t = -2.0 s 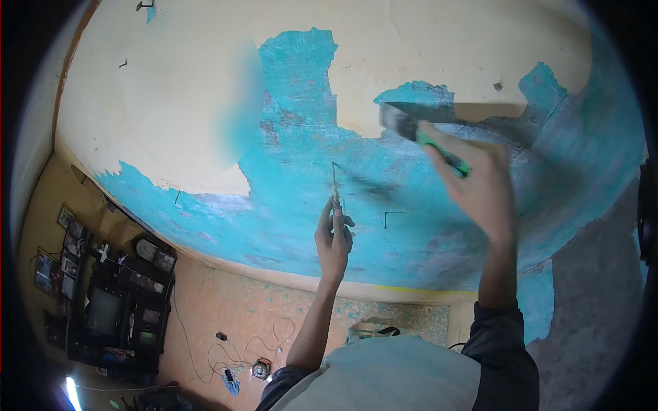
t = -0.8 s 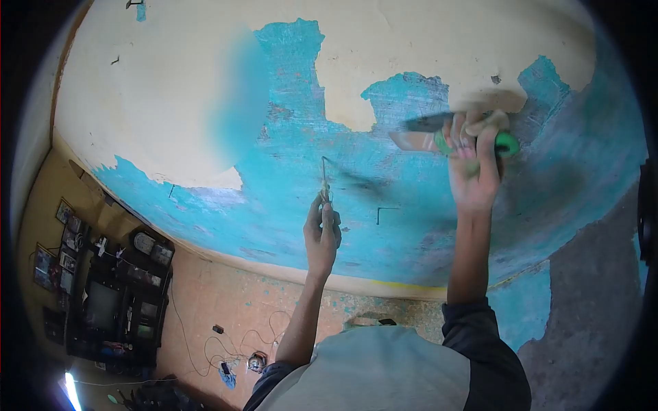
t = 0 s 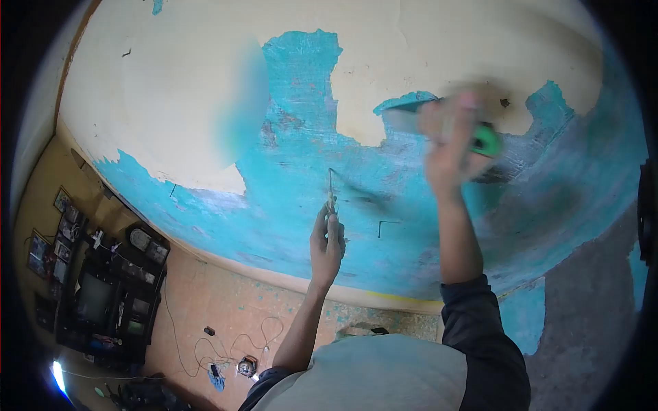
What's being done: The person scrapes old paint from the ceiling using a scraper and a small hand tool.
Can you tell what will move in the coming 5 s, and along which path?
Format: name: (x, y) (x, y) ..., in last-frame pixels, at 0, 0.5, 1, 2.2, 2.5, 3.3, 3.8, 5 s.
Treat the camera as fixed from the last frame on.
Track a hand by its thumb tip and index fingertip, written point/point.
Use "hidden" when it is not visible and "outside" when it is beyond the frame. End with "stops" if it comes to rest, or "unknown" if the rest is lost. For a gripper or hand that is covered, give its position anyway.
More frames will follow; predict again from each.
green-handled wide scraper: (436, 125) (430, 136) (418, 143) (455, 157) (459, 156) (461, 162) (430, 163) (443, 176)
right hand: (461, 94)/(449, 135) (466, 109)/(455, 151) (454, 116)/(447, 153) (494, 139)/(479, 172) (485, 134)/(471, 165) (495, 131)/(481, 170) (444, 132)/(437, 170) (481, 162)/(465, 194)

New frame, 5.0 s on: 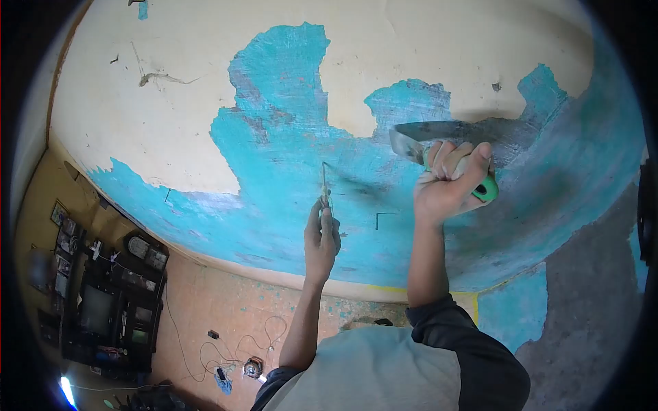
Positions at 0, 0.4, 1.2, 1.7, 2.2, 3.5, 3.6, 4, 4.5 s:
green-handled wide scraper: (438, 162) (413, 136) (422, 123) (412, 119) (414, 129) (418, 130) (432, 126) (421, 113) (445, 122)
right hand: (476, 146)/(462, 179) (447, 107)/(440, 141) (440, 90)/(442, 136) (406, 81)/(415, 124) (428, 97)/(428, 136) (435, 85)/(427, 129) (437, 85)/(433, 130) (454, 64)/(447, 109) (472, 82)/(466, 126)

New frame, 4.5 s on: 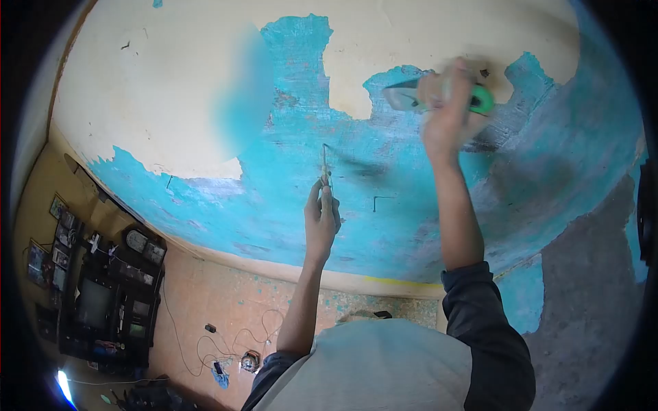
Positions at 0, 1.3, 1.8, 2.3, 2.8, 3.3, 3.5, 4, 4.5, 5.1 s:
green-handled wide scraper: (434, 98) (414, 117) (423, 117) (431, 127) (412, 128) (416, 94) (411, 91) (417, 83) (390, 103) (406, 104)
right hand: (456, 63)/(453, 101) (441, 87)/(435, 124) (435, 85)/(433, 122) (456, 105)/(450, 137) (432, 101)/(429, 134) (427, 56)/(428, 97) (424, 53)/(422, 94) (446, 47)/(441, 89) (413, 71)/(413, 105) (457, 82)/(441, 116)

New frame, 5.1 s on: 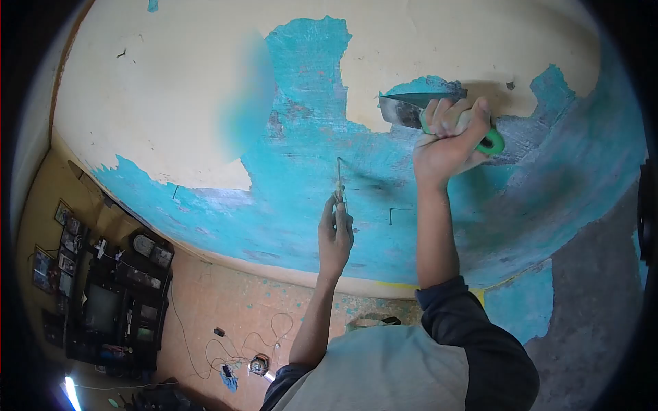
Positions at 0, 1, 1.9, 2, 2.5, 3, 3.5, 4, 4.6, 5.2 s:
green-handled wide scraper: (435, 123) (428, 121) (468, 126) (456, 147) (448, 195) (448, 155) (427, 144) (418, 143) (427, 138) (404, 121)
right hand: (491, 102)/(472, 137) (463, 90)/(452, 131) (531, 141)/(501, 144) (503, 159)/(484, 154) (466, 211)/(456, 206) (453, 168)/(455, 137) (434, 159)/(434, 126) (424, 155)/(423, 119) (439, 149)/(432, 116) (419, 135)/(403, 109)

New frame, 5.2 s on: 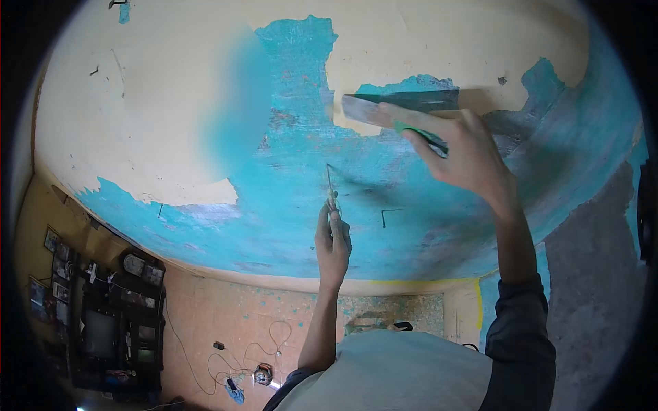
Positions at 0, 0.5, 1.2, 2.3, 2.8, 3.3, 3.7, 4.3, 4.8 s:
green-handled wide scraper: (397, 123) (391, 129) (412, 133) (391, 148) (390, 145) (383, 136) (371, 131) (362, 132) (378, 138)
right hand: (414, 137)/(395, 111) (411, 142)/(389, 114) (426, 151)/(408, 117) (391, 161)/(398, 129) (395, 159)/(395, 127) (392, 151)/(385, 118) (377, 148)/(376, 116) (368, 148)/(371, 119) (383, 151)/(379, 121)

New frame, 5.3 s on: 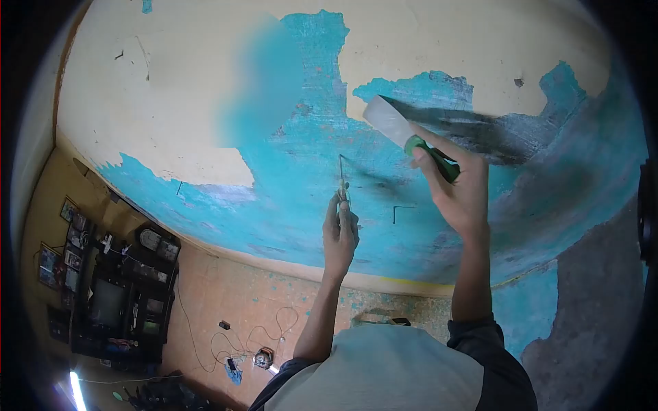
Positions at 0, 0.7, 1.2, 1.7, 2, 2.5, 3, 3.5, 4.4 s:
green-handled wide scraper: (411, 141) (422, 135) (414, 134) (415, 131) (381, 126) (362, 130) (368, 124) (366, 124) (374, 125)
right hand: (418, 150)/(413, 125) (432, 147)/(427, 116) (425, 149)/(416, 120) (426, 145)/(417, 116) (394, 143)/(379, 116) (372, 141)/(366, 113) (376, 133)/(372, 106) (372, 136)/(372, 110) (382, 132)/(379, 109)

